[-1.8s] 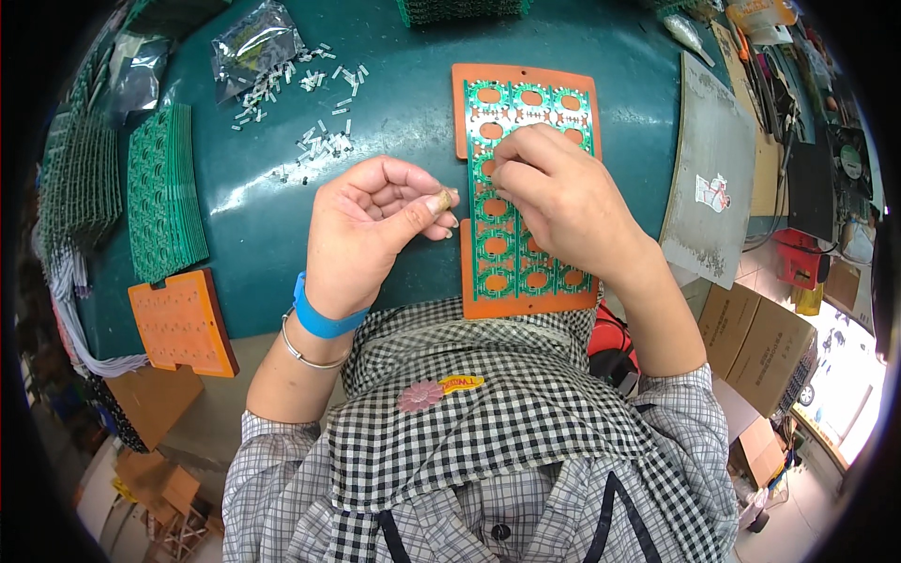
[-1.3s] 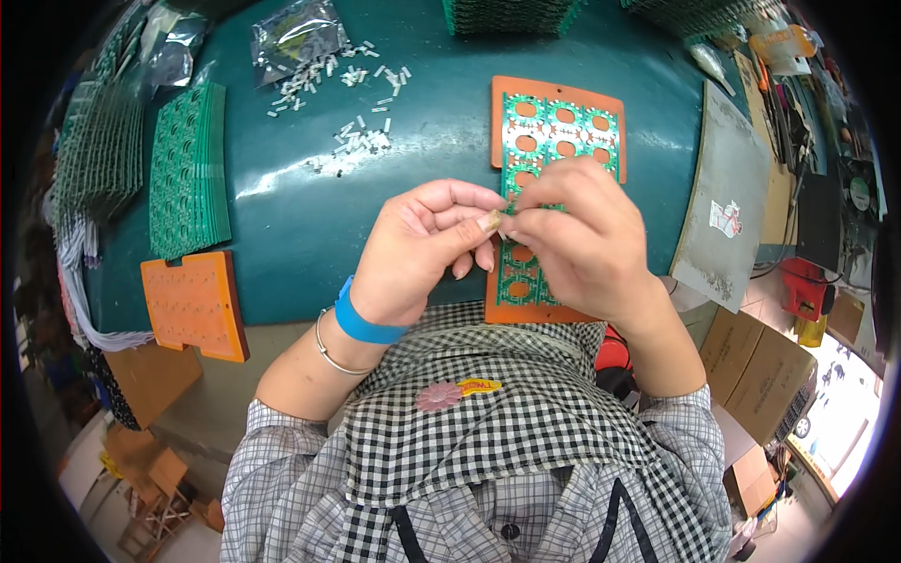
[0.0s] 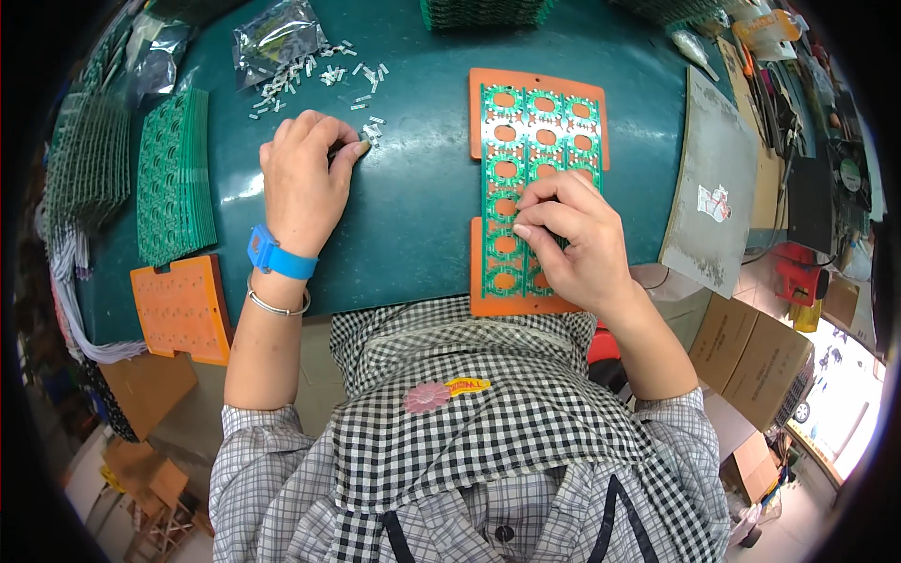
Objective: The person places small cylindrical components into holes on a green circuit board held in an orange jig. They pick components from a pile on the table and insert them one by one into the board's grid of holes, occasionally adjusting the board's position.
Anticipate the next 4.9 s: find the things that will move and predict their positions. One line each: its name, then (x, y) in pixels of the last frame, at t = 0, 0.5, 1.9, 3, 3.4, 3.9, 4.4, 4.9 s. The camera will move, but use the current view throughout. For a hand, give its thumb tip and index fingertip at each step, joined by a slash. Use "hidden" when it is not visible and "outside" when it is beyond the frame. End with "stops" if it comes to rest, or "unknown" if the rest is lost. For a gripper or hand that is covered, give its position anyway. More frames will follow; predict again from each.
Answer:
small cylindrical component: hidden (358, 140) (478, 221) hidden hidden hidden hidden hidden
small cylindrical component: hidden hidden hidden hidden hidden hidden (396, 174) (468, 223)
left hand: (355, 144)/(346, 143) (346, 140)/(342, 140) (459, 229)/(469, 206) (351, 156)/(341, 153) (349, 154)/(340, 153) (360, 160)/(353, 152) (383, 180)/(384, 170) (459, 231)/(459, 212)
right hand: (524, 226)/(528, 222) (527, 228)/(528, 223) (509, 258)/(511, 232) (526, 264)/(531, 266) (525, 263)/(530, 263) (524, 262)/(529, 262) (521, 261)/(523, 256) (512, 264)/(514, 243)

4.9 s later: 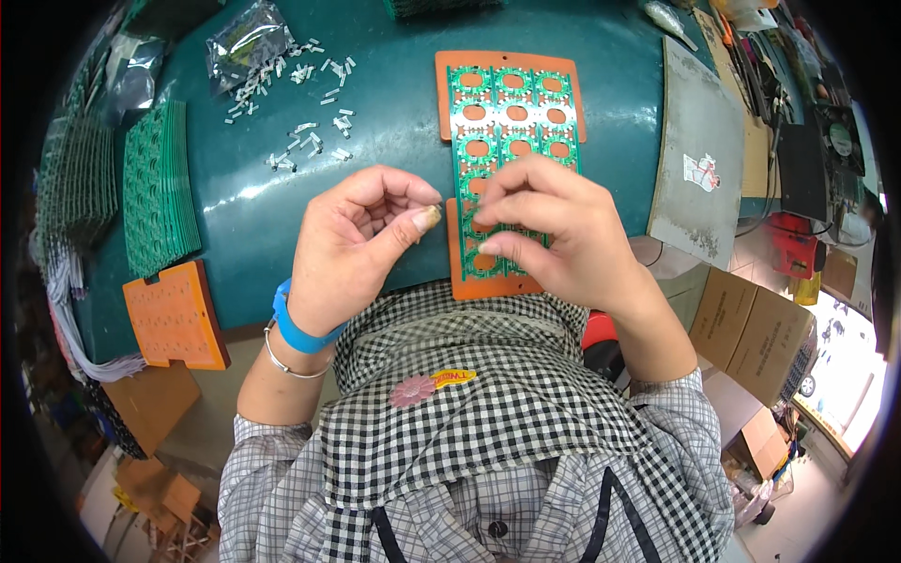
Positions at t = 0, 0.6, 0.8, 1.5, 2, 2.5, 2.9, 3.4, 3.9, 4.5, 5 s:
small cylindrical component: (441, 205) (523, 76) (520, 72) hidden hidden hidden hidden hidden hidden hidden hidden
small cylindrical component: hidden hidden hidden hidden (465, 158) (482, 165) (538, 108) (522, 103) hidden hidden hidden
small cylindrical component: hidden hidden hidden hidden hidden hidden hidden hidden (400, 142) (448, 157) (475, 178)
left hand: (431, 214)/(431, 195) (466, 188)/(477, 178) (462, 178)/(471, 173) (461, 168)/(472, 160) (460, 159)/(465, 129) (473, 174)/(460, 125) (325, 144)/(341, 105) (343, 121)/(340, 113) (390, 145)/(394, 144) (437, 161)/(446, 158) (467, 178)/(478, 167)
right hand: (491, 245)/(489, 223) (530, 81)/(535, 77) (528, 75)/(535, 75) (527, 71)/(532, 66) (515, 78)/(518, 71) (492, 173)/(492, 150) (550, 109)/(554, 107) (533, 104)/(541, 101) (533, 101)/(539, 97) (520, 101)/(521, 89) (487, 182)/(497, 163)

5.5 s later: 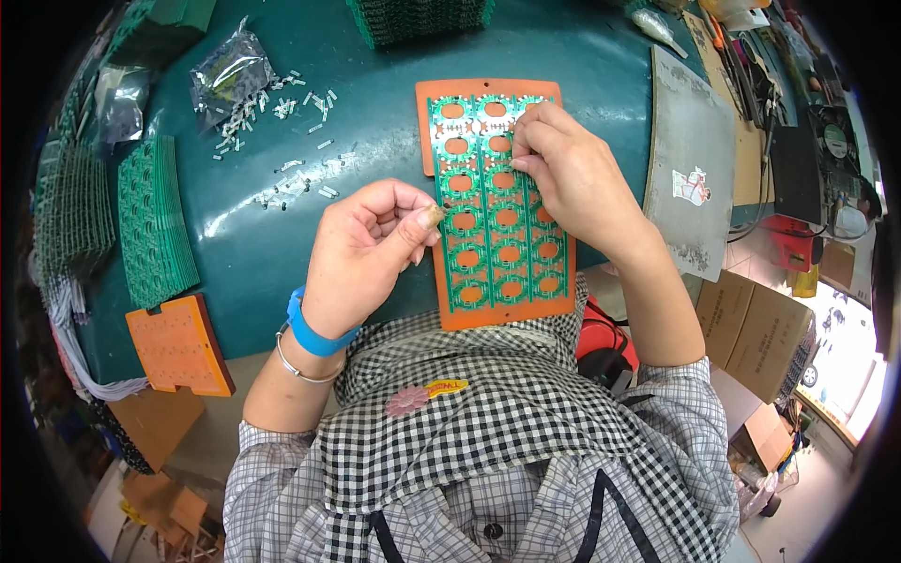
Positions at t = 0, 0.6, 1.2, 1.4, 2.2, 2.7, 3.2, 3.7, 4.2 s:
small cylindrical component: (443, 210) (446, 216) (459, 222) (472, 243) (514, 193) hidden hidden hidden hidden
small cylindrical component: hidden hidden hidden hidden hidden hidden (465, 247) (522, 230) (519, 231)
left hand: (431, 210)/(436, 216) (436, 219)/(440, 222) (446, 222)/(449, 225) (464, 237)/(469, 238) (433, 219)/(441, 226) (438, 226)/(449, 222) (446, 233)/(460, 238) (408, 221)/(422, 178) (411, 220)/(428, 181)
right hand: (523, 154)/(525, 149) (511, 157)/(513, 145) (501, 207)/(502, 179) (484, 242)/(492, 228) (521, 200)/(527, 187) (513, 204)/(514, 190) (477, 247)/(488, 238) (534, 229)/(537, 224) (531, 232)/(533, 227)

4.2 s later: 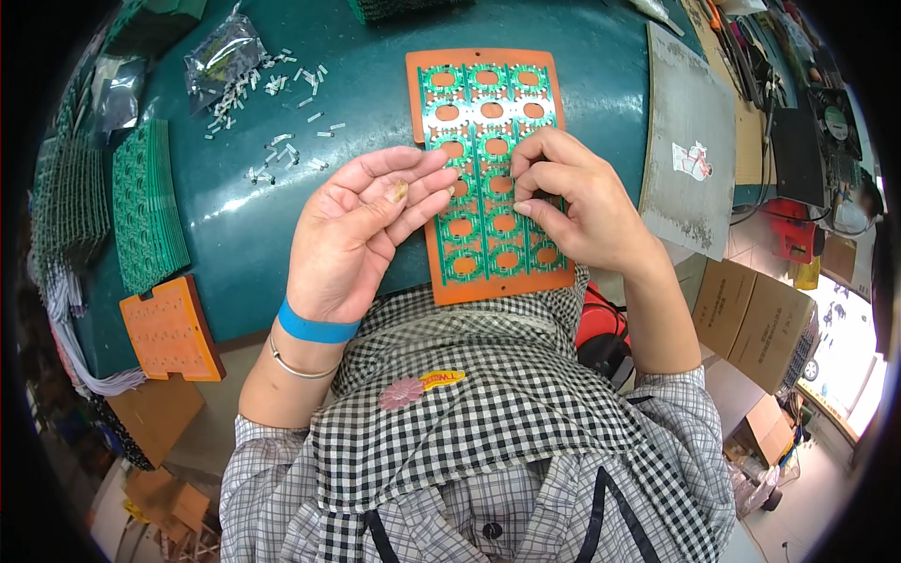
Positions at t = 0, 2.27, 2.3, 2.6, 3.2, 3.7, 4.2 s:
small cylindrical component: hidden hidden hidden hidden (344, 160) (353, 165) (365, 178)
left hand: (400, 187)/(418, 148) (322, 173)/(315, 158) (322, 173)/(313, 161) (314, 161)/(302, 159) (327, 165)/(330, 154) (337, 172)/(345, 158) (347, 182)/(358, 167)
right hand: (528, 204)/(530, 198) (525, 227)/(532, 222) (525, 228)/(532, 223) (530, 243)/(533, 234) (526, 243)/(523, 238) (529, 244)/(530, 237) (523, 240)/(518, 230)

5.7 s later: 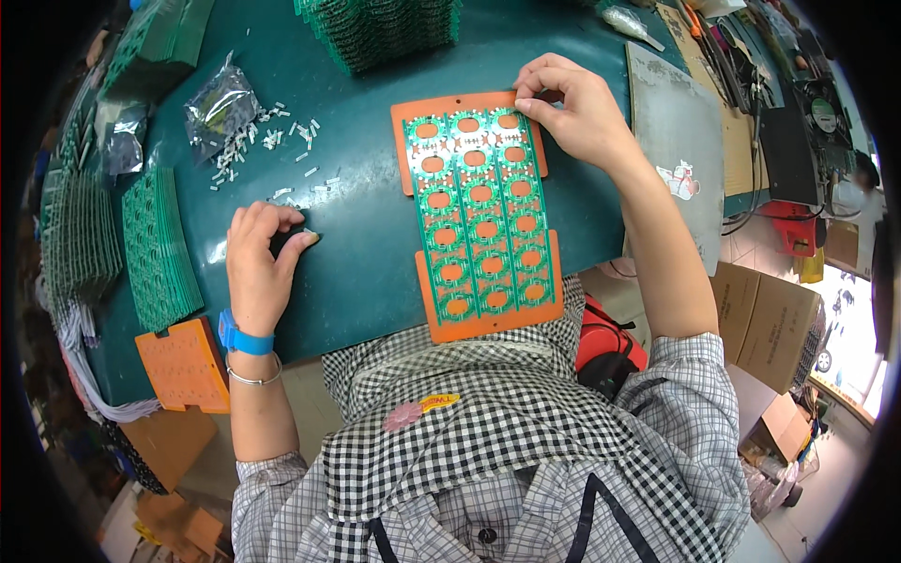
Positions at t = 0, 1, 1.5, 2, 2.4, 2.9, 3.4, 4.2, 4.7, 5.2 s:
small cylindrical component: hidden (349, 195) (399, 187) (524, 138) (521, 136) (521, 134) hidden hidden hidden hidden
small cylindrical component: hidden hidden hidden hidden hidden (345, 179) (358, 192) (512, 167) (527, 165) hidden
left hand: (304, 234)/(294, 229) (335, 197)/(338, 189) (384, 198)/(384, 172) (337, 187)/(332, 176) (329, 186)/(320, 185) (331, 185)/(336, 175) (348, 192)/(349, 182) (370, 219)/(364, 194) (321, 192)/(313, 188) (343, 199)/(342, 187)
right hand: (520, 101)/(527, 100) (513, 99)/(521, 98) (472, 183)/(480, 158) (527, 147)/(531, 137) (525, 134)/(535, 133) (526, 131)/(536, 131) (520, 136)/(524, 129) (517, 170)/(519, 163) (537, 163)/(539, 160) (526, 165)/(527, 157)

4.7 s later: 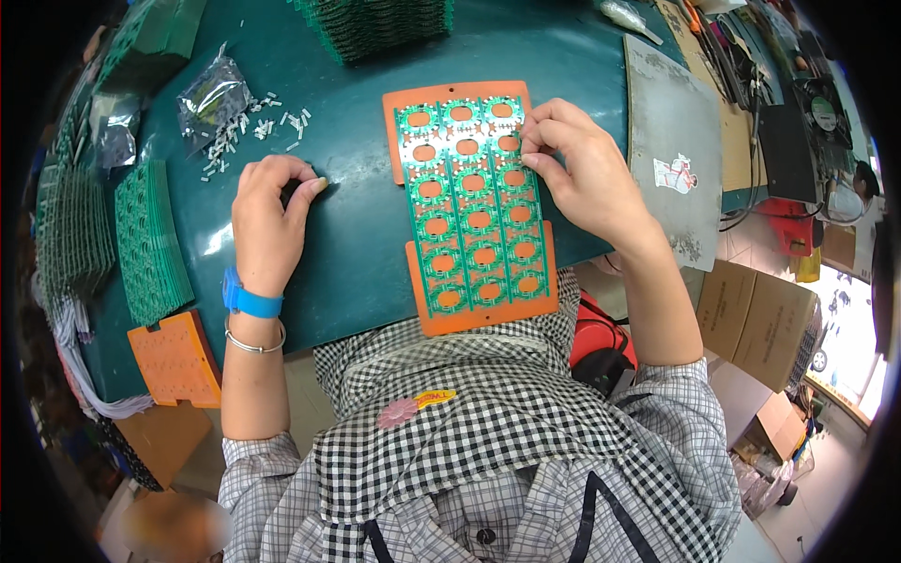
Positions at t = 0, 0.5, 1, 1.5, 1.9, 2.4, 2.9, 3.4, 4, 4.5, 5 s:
small cylindrical component: hidden (343, 180) (391, 212) (443, 246) (530, 197) (527, 194) hidden hidden hidden hidden hidden
small cylindrical component: hidden hidden hidden hidden (434, 237) (430, 236) (439, 237) (460, 279) (539, 230) stops
small cylindrical component: hidden hidden hidden hidden hidden hidden hidden hidden hidden (289, 184) (324, 202)
left hand: (313, 182)/(305, 178) (335, 189)/(334, 176) (381, 221)/(388, 201) (437, 248)/(430, 203) (426, 247)/(418, 214) (421, 246)/(413, 221) (426, 246)/(420, 212) (449, 280)/(449, 244) (280, 197)/(269, 195) (278, 193)/(279, 180) (309, 205)/(309, 197)
right hand: (532, 153)/(535, 150) (521, 155)/(522, 147) (520, 163)/(521, 148) (461, 246)/(458, 225) (536, 195)/(538, 195) (539, 190)/(540, 185) (533, 203)/(527, 187) (473, 280)/(477, 271) (552, 230)/(557, 226) stops

